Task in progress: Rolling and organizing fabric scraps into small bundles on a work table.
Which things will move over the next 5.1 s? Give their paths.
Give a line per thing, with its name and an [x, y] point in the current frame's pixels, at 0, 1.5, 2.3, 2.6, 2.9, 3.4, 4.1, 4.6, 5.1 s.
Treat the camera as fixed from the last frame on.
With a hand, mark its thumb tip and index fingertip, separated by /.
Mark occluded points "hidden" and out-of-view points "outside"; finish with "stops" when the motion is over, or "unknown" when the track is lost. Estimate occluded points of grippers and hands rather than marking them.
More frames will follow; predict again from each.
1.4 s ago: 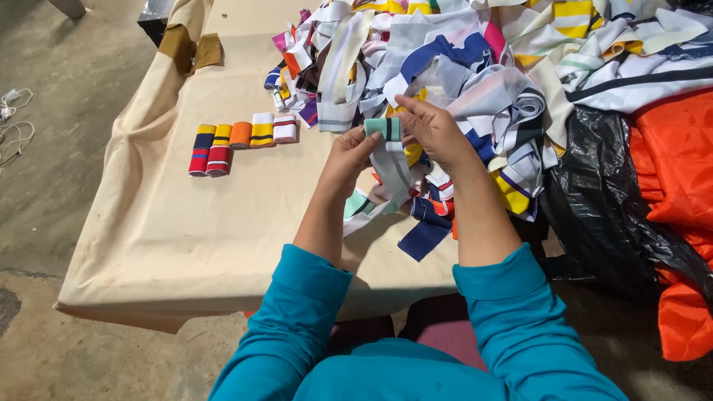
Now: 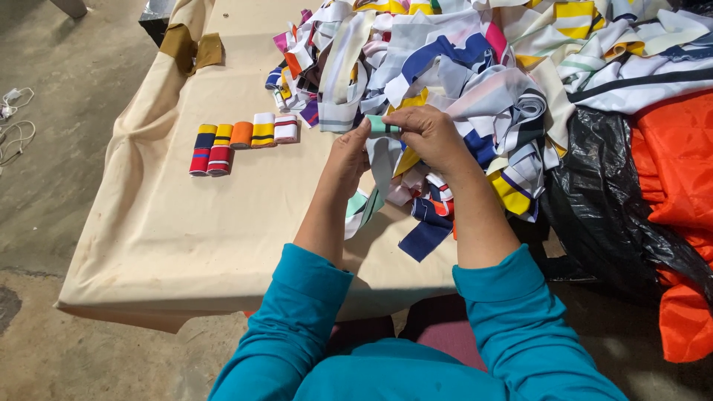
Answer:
mint green fabric strip with black stripe: [382, 127] [417, 94] [386, 119] [381, 123] [378, 124] [380, 124] [385, 119] [380, 127] [380, 126]
left hand: [369, 122]/[381, 131] [402, 161]/[389, 184] [384, 134]/[391, 139] [376, 128]/[385, 133] [376, 121]/[388, 129] [381, 129]/[388, 127] [383, 140]/[388, 141] [356, 114]/[388, 128] [378, 130]/[382, 133]
right hand: [397, 131]/[382, 114] [426, 93]/[427, 89] [392, 122]/[391, 107] [390, 126]/[384, 111] [396, 128]/[381, 115] [398, 115]/[394, 98] [392, 123]/[389, 110] [398, 131]/[385, 113] [406, 119]/[387, 106]

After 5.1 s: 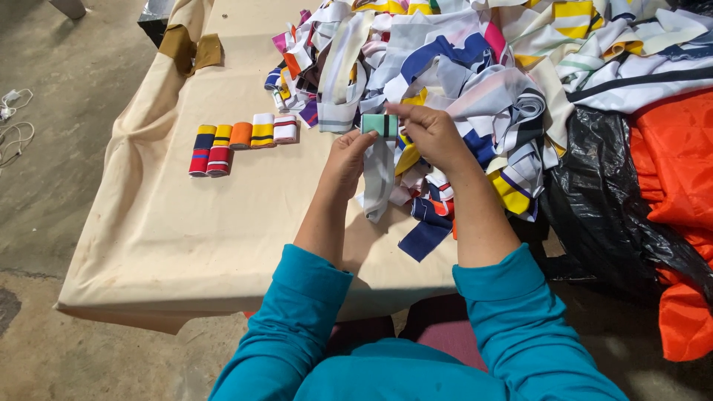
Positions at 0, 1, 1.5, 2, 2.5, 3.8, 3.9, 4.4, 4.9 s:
mint green fabric strip with black stripe: [380, 127] [383, 120] [379, 130] [380, 128] [389, 118] [386, 128] [385, 128] [391, 116] [381, 126]
left hand: [378, 131]/[382, 133] [382, 143]/[387, 140] [357, 119]/[385, 128] [381, 131]/[384, 129] [387, 137]/[390, 125] [382, 131]/[385, 134] [382, 133]/[386, 133] [390, 140]/[393, 137] [379, 135]/[386, 133]
right hand: [406, 120]/[387, 107] [391, 122]/[390, 110] [397, 131]/[384, 116] [401, 115]/[393, 105] [393, 122]/[395, 119] [404, 109]/[395, 103] [392, 129]/[386, 119] [396, 117]/[397, 108] [391, 127]/[385, 114]

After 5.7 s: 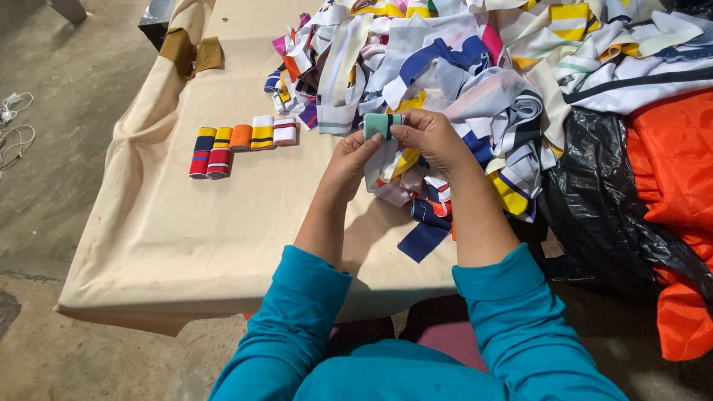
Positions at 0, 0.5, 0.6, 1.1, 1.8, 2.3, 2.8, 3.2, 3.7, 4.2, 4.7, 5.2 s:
left hand: [385, 130]/[390, 134] [382, 138]/[389, 134] [378, 137]/[385, 135] [371, 129]/[385, 131] [383, 140]/[386, 140] [370, 134]/[381, 138] [375, 133]/[383, 135] [382, 139]/[387, 137] [377, 133]/[386, 137] [364, 124]/[382, 131] [386, 145]/[384, 121] [385, 149]/[377, 123]

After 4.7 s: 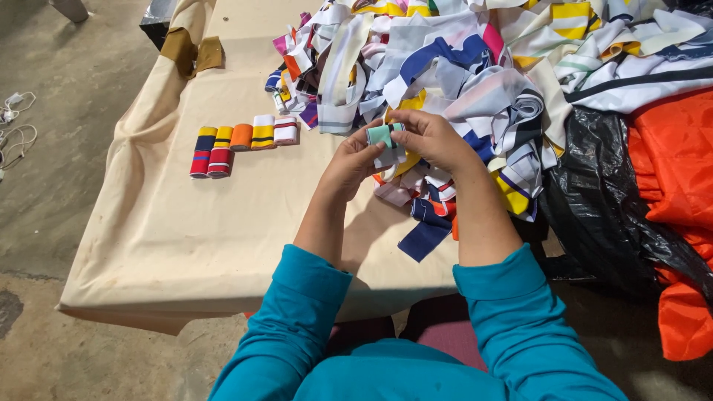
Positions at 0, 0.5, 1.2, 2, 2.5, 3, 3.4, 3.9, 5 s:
mint green fabric strip with black stripe: [384, 137] [385, 136] [382, 133] [389, 126] [387, 137] [381, 132] [379, 131] [381, 138] [379, 155]
left hand: [386, 145]/[384, 121] [384, 149]/[377, 123] [380, 137]/[379, 120] [368, 125]/[384, 124] [372, 129]/[384, 131] [374, 137]/[375, 122] [374, 136]/[375, 122] [377, 136]/[381, 130] [385, 158]/[383, 144]
right hand: [387, 137]/[383, 117] [392, 140]/[385, 122] [387, 128]/[384, 121] [400, 117]/[396, 122] [396, 127]/[393, 128] [391, 126]/[388, 120] [391, 131]/[387, 118] [388, 136]/[387, 136] [379, 152]/[378, 150]

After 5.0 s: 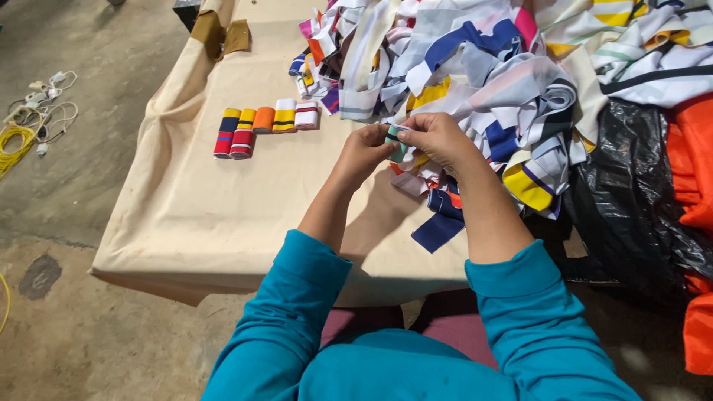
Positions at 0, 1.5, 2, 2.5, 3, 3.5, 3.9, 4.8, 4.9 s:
mint green fabric strip with black stripe: [397, 141] [264, 142] [264, 145] [264, 138] [262, 140] stops
white fabric strip with dark and red bands: [517, 80] [517, 80] [517, 80] [517, 80] [517, 80] [521, 75] [489, 96] [389, 119] [365, 91]
tangled pile of fabric scraps: [481, 67] [481, 67] [481, 67] [481, 67] [481, 67] [481, 67] [481, 67] [499, 92] [490, 82]
left hand: [404, 146]/[403, 132] [255, 144]/[241, 116] [269, 153]/[265, 135] [266, 152]/[276, 142] [281, 146]/[284, 130] [412, 106]/[420, 100] [437, 141]/[433, 115] [385, 111]/[395, 97] [344, 66]/[357, 75]
right hand: [398, 140]/[397, 138] [396, 134]/[394, 125] [394, 134]/[394, 125] [395, 135]/[394, 126] [395, 134]/[392, 137] [456, 97]/[459, 97] [429, 91]/[431, 95] [421, 149]/[447, 80] [443, 160]/[459, 88]

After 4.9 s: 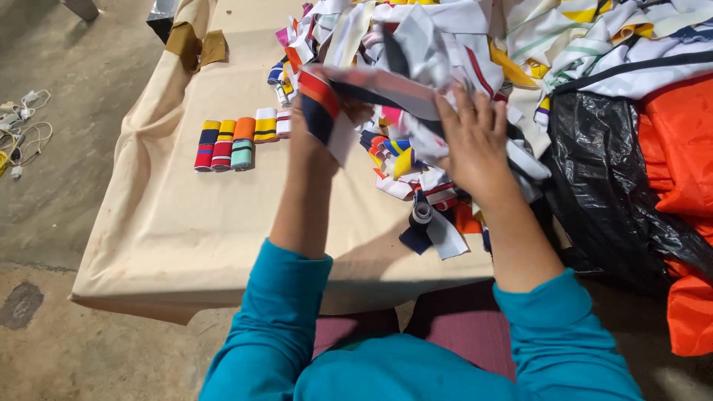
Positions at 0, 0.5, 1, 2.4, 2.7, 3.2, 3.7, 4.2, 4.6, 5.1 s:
white fabric strip with dark and red bands: [345, 98] [206, 138] [310, 141] [448, 91] [438, 121] [379, 118] [388, 131] [395, 113] stops
tangled pile of fabric scraps: [468, 84] [485, 73] [448, 99] [450, 75] stops
left hand: [323, 74]/[337, 82] [68, 119]/[52, 71] [350, 102]/[354, 78] [439, 82]/[446, 58] [416, 96]/[434, 83] [383, 121]/[386, 112] [378, 124]/[378, 100] [384, 119]/[394, 114] [390, 121]/[392, 118] [385, 121]/[398, 125]
right hand: [428, 162]/[438, 90] [580, 13]/[580, 10] [466, 167]/[442, 147] [531, 50]/[534, 33] [449, 116]/[435, 103] [396, 129]/[391, 101] [401, 135]/[379, 111] [404, 109]/[401, 97] [398, 123]/[397, 100] [401, 120]/[394, 94]

